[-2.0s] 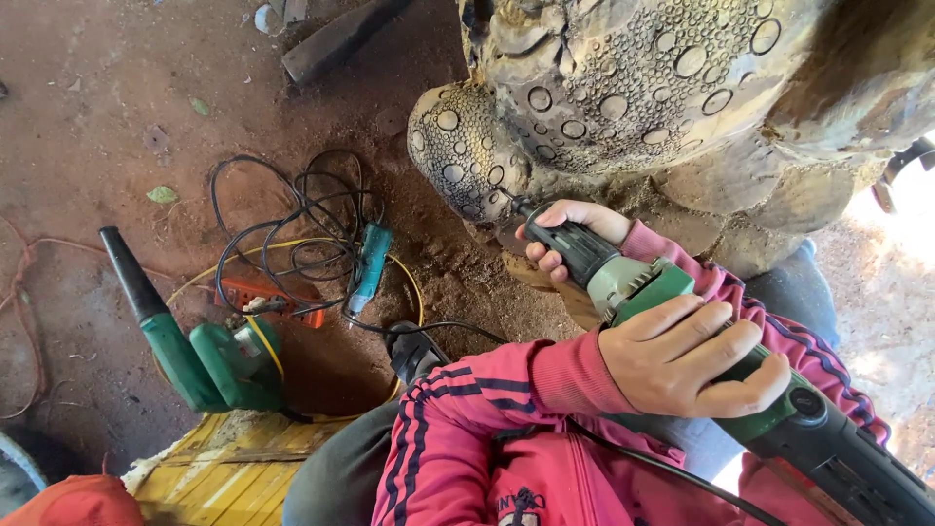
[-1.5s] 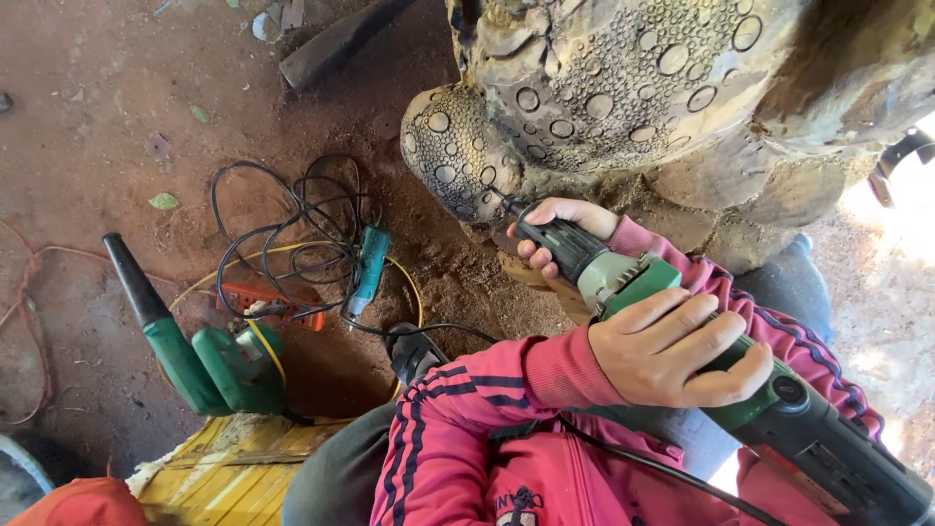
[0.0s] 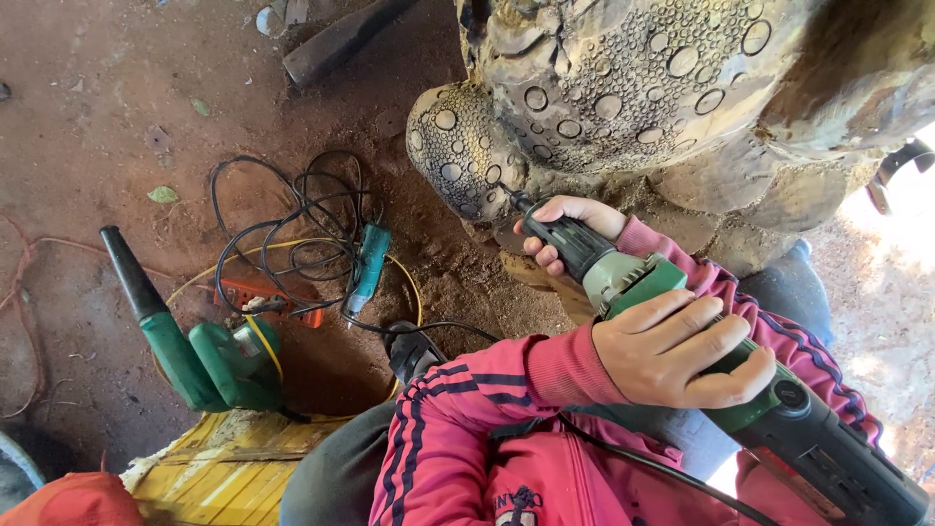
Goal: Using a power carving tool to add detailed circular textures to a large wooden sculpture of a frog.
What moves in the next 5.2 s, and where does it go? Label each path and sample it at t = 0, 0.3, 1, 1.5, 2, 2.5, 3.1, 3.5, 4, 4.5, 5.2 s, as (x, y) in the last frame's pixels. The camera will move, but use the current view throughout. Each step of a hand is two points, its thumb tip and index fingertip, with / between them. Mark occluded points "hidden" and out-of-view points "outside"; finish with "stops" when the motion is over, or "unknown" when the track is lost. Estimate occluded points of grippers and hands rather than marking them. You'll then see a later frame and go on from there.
green and black power carving tool: (656, 283) (659, 285) (656, 281) (651, 279) (656, 282) (655, 279) (661, 283) (659, 281) (663, 273) stops
left hand: (748, 358)/(767, 357) (753, 370)/(768, 362) (739, 358)/(765, 358) (748, 362)/(761, 355) (737, 363)/(761, 361) (739, 363)/(766, 357) (747, 374)/(771, 365) (743, 369)/(770, 360) (768, 372)/(772, 358) (776, 342)/(795, 355) (759, 334)/(782, 348)
right hand: (537, 213)/(529, 232) (537, 213)/(527, 229) (574, 217)/(565, 233) (602, 243)/(593, 257) (542, 209)/(535, 226) (538, 210)/(534, 228) (542, 213)/(533, 230) (541, 204)/(535, 220) (544, 203)/(538, 220) stops

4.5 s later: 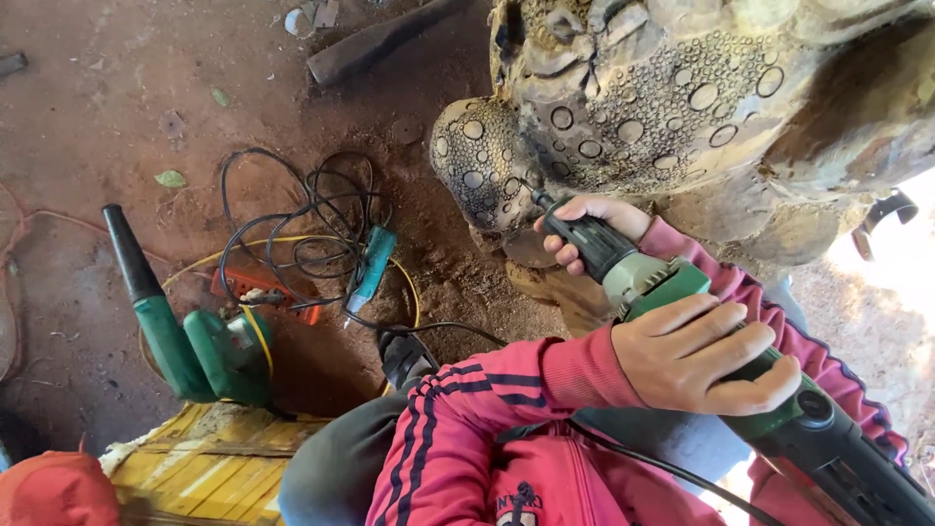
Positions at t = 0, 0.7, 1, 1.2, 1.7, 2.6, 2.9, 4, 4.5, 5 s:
green and black power carving tool: (678, 286) (671, 284) (671, 282) (678, 289) (671, 283) (673, 308) (651, 314) (656, 307) (664, 318) (651, 314)
left hand: (771, 355)/(789, 366) (756, 346)/(777, 359) (760, 350)/(777, 358) (761, 354)/(786, 371) (759, 357)/(777, 363) (762, 398)/(777, 389) (742, 397)/(755, 395) (739, 379)/(753, 383) (749, 385)/(769, 399) (737, 380)/(754, 391)
right hand: (560, 219)/(542, 230) (557, 218)/(539, 229) (551, 216)/(549, 237) (557, 219)/(538, 230) (553, 217)/(536, 228) (551, 236)/(546, 255) (531, 246)/(523, 260) (541, 237)/(524, 247) (542, 244)/(528, 254) (533, 246)/(533, 265)

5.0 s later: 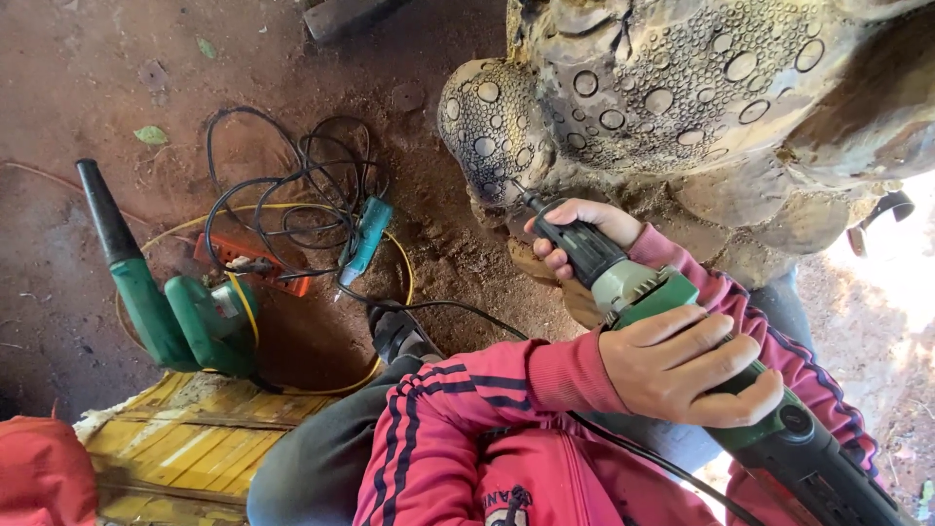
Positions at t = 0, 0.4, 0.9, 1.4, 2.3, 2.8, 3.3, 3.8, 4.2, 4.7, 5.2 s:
green and black power carving tool: (668, 297) (664, 297) (666, 295) (671, 295) (665, 291) (666, 293) (712, 386) (704, 409) (672, 304) (666, 297) (662, 294)
left hand: (754, 367)/(772, 378) (754, 380)/(764, 379) (754, 387)/(766, 378) (756, 387)/(773, 377) (750, 384)/(773, 377) (765, 396)/(771, 379) (779, 388)/(790, 381) (784, 413)/(796, 406) (763, 390)/(771, 386) (747, 373)/(770, 376) (745, 375)/(765, 372)
right hand: (545, 221)/(544, 241) (539, 223)/(541, 246) (550, 212)/(535, 229) (555, 216)/(543, 233) (548, 211)/(542, 229) (552, 210)/(542, 228) (542, 208)/(530, 231) (529, 216)/(518, 235) (552, 218)/(539, 248) (553, 210)/(534, 224) (551, 211)/(534, 225)

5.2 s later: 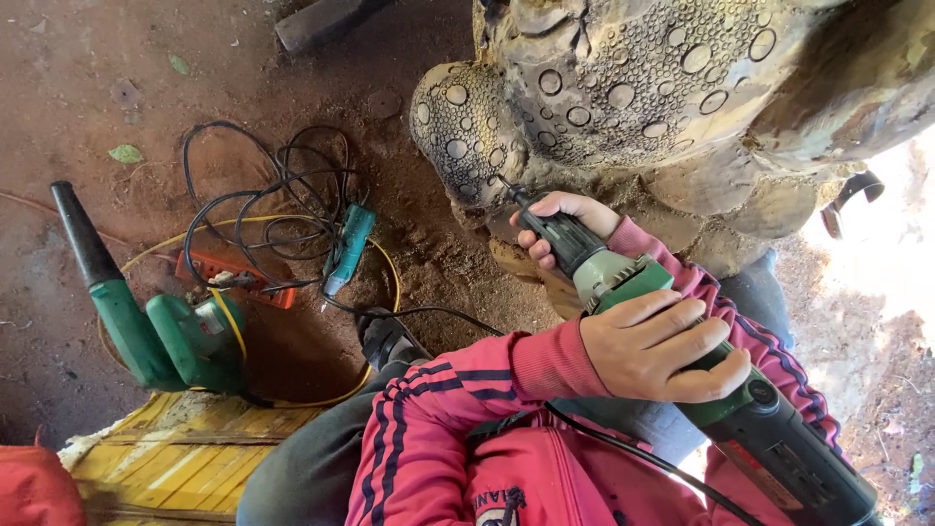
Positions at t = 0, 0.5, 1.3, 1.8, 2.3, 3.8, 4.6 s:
green and black power carving tool: (643, 285) (647, 285) (648, 283) (651, 281) (655, 279) (652, 273) (660, 270)
left hand: (723, 358)/(741, 354) (741, 365)/(750, 358) (735, 360)/(743, 358) (750, 364)/(756, 360) (738, 359)/(748, 352) (744, 350)/(753, 345) (741, 351)/(763, 344)
right hand: (533, 210)/(517, 225) (526, 211)/(522, 232) (534, 212)/(530, 237) (531, 201)/(518, 218) (539, 203)/(540, 231) (534, 198)/(531, 216) (542, 194)/(539, 220)

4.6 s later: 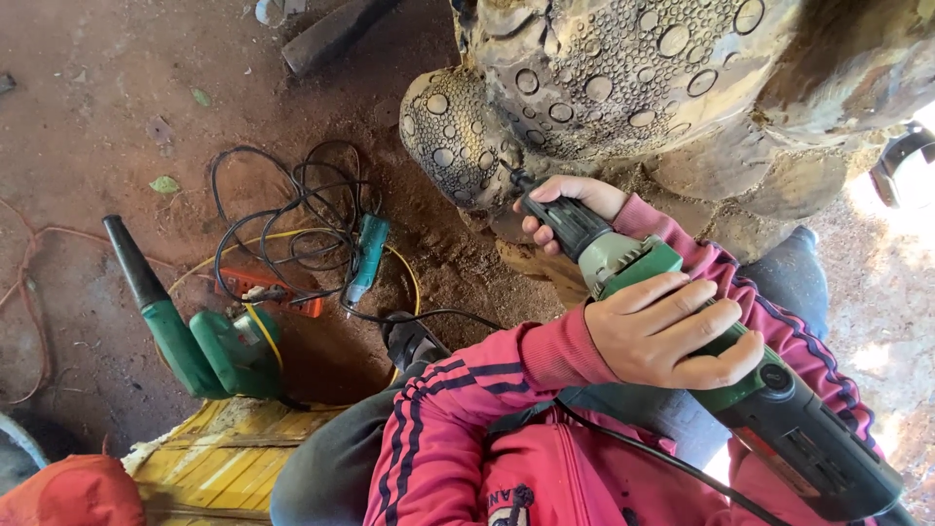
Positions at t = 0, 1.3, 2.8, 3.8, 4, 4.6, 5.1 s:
green and black power carving tool: (652, 264) (653, 261) (666, 250) (664, 252) (666, 252) (661, 251) (659, 253)
left hand: (733, 349)/(758, 340) (737, 344)/(761, 335) (764, 343)/(773, 319) (755, 337)/(768, 324) (758, 339)/(767, 324) (745, 328)/(764, 321) (750, 330)/(758, 324)
right hand: (532, 193)/(532, 219) (535, 188)/(530, 210) (547, 186)/(550, 226) (545, 184)/(545, 219) (548, 182)/(548, 218) (544, 182)/(546, 216) (544, 185)/(541, 213)

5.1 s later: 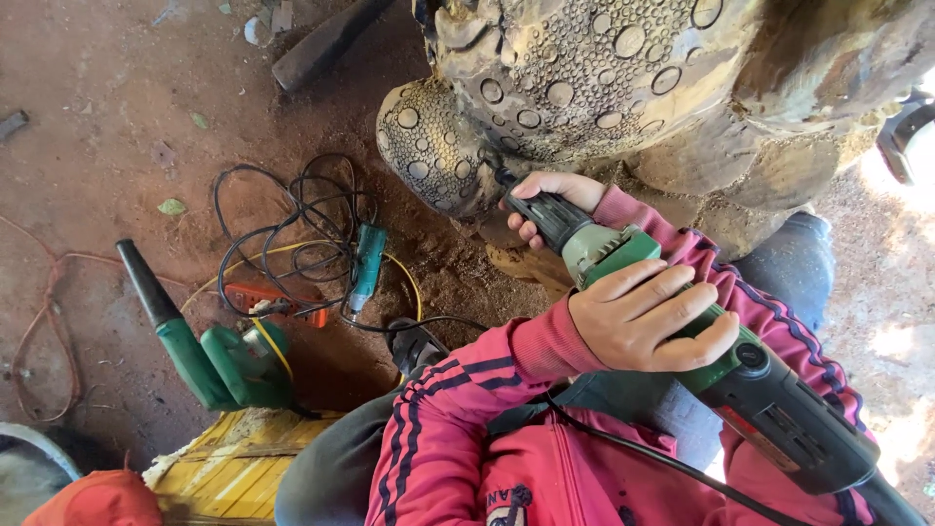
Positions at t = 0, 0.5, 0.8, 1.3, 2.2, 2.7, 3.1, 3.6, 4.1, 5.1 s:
right hand: (519, 190)/(519, 218) (529, 180)/(532, 207) (518, 186)/(522, 209) (520, 184)/(522, 217) (519, 182)/(514, 201) (518, 179)/(509, 198) (516, 185)/(503, 199) (508, 184)/(495, 197) (504, 180)/(491, 194) (514, 195)/(515, 225)

